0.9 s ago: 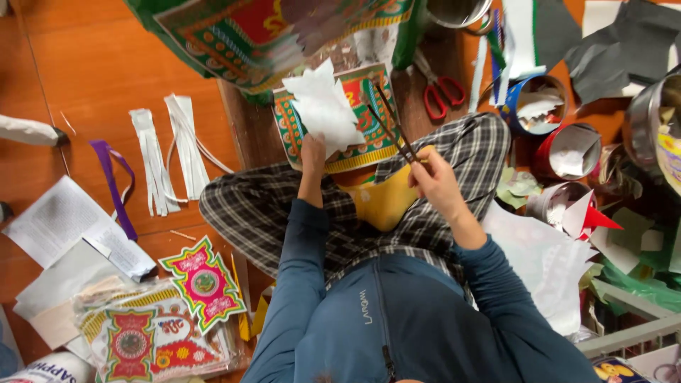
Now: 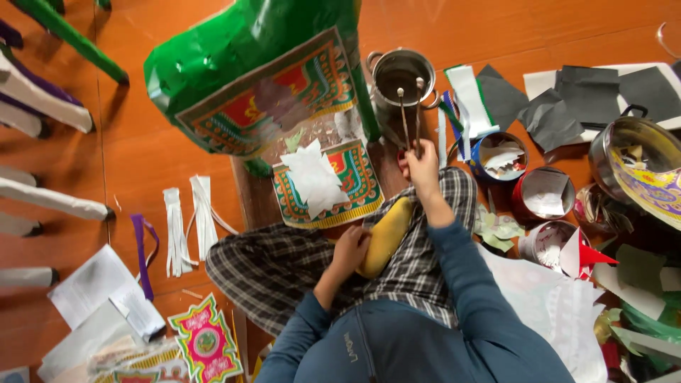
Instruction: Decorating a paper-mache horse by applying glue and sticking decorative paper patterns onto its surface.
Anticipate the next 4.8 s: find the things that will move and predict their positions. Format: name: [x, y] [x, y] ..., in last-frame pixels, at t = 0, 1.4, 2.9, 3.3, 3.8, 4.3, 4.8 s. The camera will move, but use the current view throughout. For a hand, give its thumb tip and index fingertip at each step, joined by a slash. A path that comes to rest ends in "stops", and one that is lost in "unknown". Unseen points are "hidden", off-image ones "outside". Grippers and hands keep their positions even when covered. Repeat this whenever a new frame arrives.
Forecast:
thin wooden glue stick: [417, 117] [318, 236] [322, 254] stops
left hand: [369, 238]/[370, 233] [317, 252]/[323, 245] [327, 245]/[327, 241] [327, 246]/[327, 244] [328, 251]/[332, 249] stops
right hand: [410, 152]/[413, 142] [348, 226]/[343, 225] [335, 239]/[335, 244] [340, 238]/[340, 242] [345, 241]/[345, 241] [343, 245]/[341, 227] [337, 240]/[335, 238]

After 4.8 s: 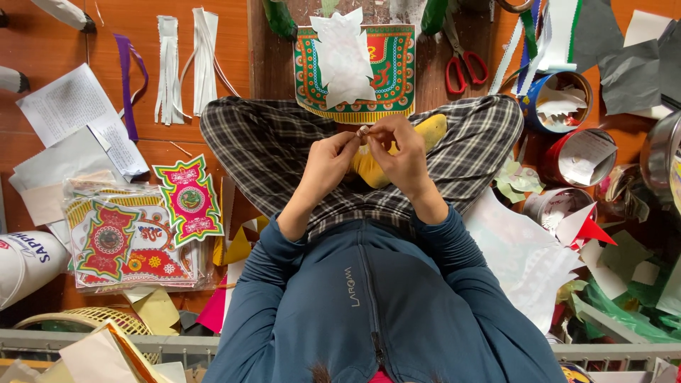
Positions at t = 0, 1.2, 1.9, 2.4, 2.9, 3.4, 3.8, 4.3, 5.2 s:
white jagged paper cutout: [343, 57] [343, 57] [343, 57] [343, 57] [343, 57] [344, 70] [348, 73] [356, 61] [351, 74]
thin wooden glue stick: [353, 146] [348, 141] [352, 132] [349, 125] [353, 94] [356, 71] [353, 68] [406, 50] [516, 14]
left hand: [356, 138]/[362, 142] [351, 136]/[361, 137] [352, 130]/[358, 132] [348, 125]/[354, 129] [328, 91]/[322, 62] [322, 100]/[330, 86] [326, 107]/[333, 89] [337, 99]/[340, 78] [331, 90]/[321, 84]
right hand: [372, 133]/[373, 130] [370, 129]/[373, 133] [366, 126]/[382, 103] [364, 122]/[363, 117] [369, 136]/[355, 125] [371, 93]/[364, 79] [369, 88]/[362, 78] [408, 75]/[407, 68] [539, 16]/[534, 17]

